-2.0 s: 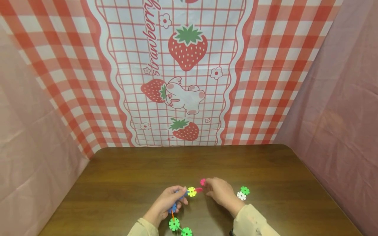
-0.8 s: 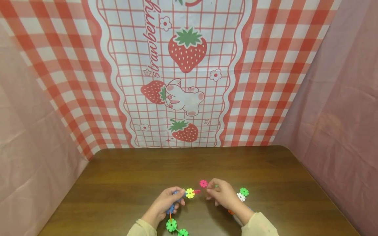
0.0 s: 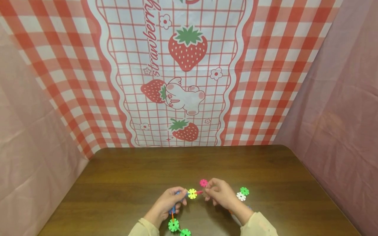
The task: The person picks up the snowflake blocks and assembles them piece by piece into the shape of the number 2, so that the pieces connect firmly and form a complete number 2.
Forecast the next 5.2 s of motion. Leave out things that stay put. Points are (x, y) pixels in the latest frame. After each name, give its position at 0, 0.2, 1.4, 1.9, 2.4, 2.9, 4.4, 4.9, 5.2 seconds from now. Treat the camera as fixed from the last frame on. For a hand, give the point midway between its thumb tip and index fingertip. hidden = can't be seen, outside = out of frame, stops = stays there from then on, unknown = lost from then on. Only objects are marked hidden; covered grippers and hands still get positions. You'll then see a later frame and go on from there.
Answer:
multicolored snowflake block chain: (174, 208) (175, 209) (176, 210) (172, 211) (171, 212) (170, 212) (169, 215) stops
brown snowflake block: (204, 191) (203, 192) (197, 192) (198, 192) (196, 190) (196, 191) stops
pink snowflake block: (204, 183) (204, 183) (204, 183) (203, 183) (204, 183) (204, 187) (205, 189) (203, 191) (201, 192)
left hand: (192, 193) (193, 193) (204, 192) (201, 193) (200, 190) (198, 193) (199, 195) (199, 199) (202, 194)
right hand: (209, 189) (209, 189) (203, 190) (206, 181) (206, 182) (208, 185) (207, 189) (204, 191) (204, 191)

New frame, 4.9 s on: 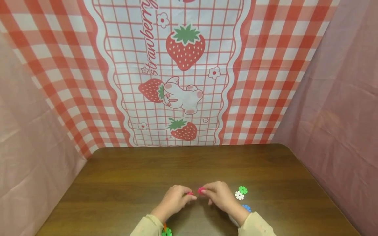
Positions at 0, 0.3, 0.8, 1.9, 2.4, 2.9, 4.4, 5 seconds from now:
multicolored snowflake block chain: (168, 216) (167, 218) (167, 217) (168, 217) (168, 217) (168, 217) (168, 217) (166, 193)
pink snowflake block: (201, 191) (200, 191) (199, 193) (201, 194) (201, 195) (201, 197) (200, 199) (201, 203)
blue snowflake block: hidden hidden (217, 192) (212, 193) (210, 193) (208, 195) (207, 198) (207, 208)
right hand: (203, 190) (202, 191) (210, 191) (215, 190) (213, 191) (212, 194) (216, 188) (209, 203)

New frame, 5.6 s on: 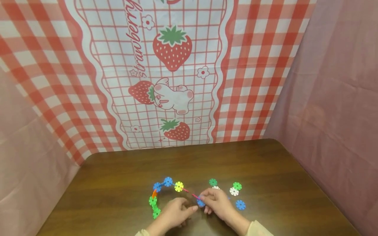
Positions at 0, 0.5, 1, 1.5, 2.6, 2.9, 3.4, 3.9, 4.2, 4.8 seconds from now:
multicolored snowflake block chain: (167, 182) (167, 177) (170, 170) (166, 169) (163, 169) (164, 169) (165, 169) (168, 170) stops
pink snowflake block: (196, 197) (192, 197) (193, 198) (190, 194) (187, 192) (189, 193) stops
blue snowflake block: (201, 203) (198, 204) (197, 204) (193, 198) (192, 196) (194, 197) stops
blue snowflake block: (226, 199) (226, 199) (226, 199) hidden (216, 197) (209, 194) (201, 194) (199, 193) stops
left hand: (198, 205) (199, 195) (200, 196) (196, 192) (195, 192) (196, 192) (197, 193) stops
right hand: (203, 197) (201, 199) (203, 200) (221, 195) (219, 193) (213, 191) (206, 191) (204, 190) (201, 191) (200, 195)

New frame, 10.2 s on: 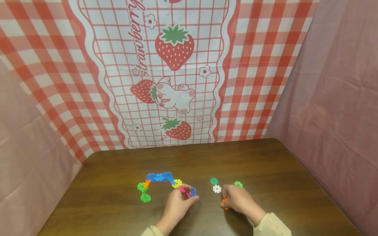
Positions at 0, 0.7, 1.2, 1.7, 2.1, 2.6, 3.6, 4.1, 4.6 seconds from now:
multicolored snowflake block chain: (159, 177) (166, 178) (169, 177) (170, 176) (171, 176) (169, 175) (169, 174) stops
pink snowflake block: (188, 195) (193, 198) (195, 199) (194, 200) (194, 200) (192, 201) (190, 199) hidden hidden
blue snowflake block: (193, 192) (197, 195) (199, 197) (200, 198) (199, 199) (198, 200) (197, 199) stops
orange snowflake block: (225, 204) (209, 194) (205, 190) (202, 192) (201, 192) (199, 194) stops
left hand: (200, 193) (204, 196) (206, 198) (206, 199) (205, 200) (205, 200) (203, 197) stops
right hand: (226, 201) (212, 190) (208, 187) (207, 189) (206, 191) (204, 193) (216, 179) stops

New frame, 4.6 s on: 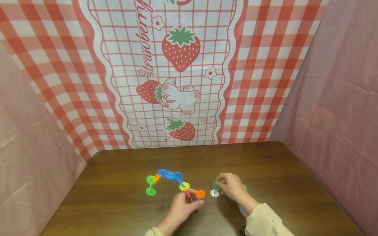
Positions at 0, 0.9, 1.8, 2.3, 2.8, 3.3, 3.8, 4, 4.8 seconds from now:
multicolored snowflake block chain: (170, 175) (173, 175) (175, 176) (178, 177) (174, 172) (168, 177) (164, 177) (166, 174) (167, 179)
blue snowflake block: (198, 199) hidden hidden hidden (199, 206) (196, 206) (193, 206) (193, 208) (195, 209)
dark green snowflake block: (216, 186) (206, 185) (205, 189) (204, 192) (203, 191) (202, 190) (199, 188) (200, 190) (201, 191)
right hand: (218, 182) (209, 181) (207, 183) (207, 186) (206, 185) (204, 186) (213, 183) (216, 190) (213, 186)

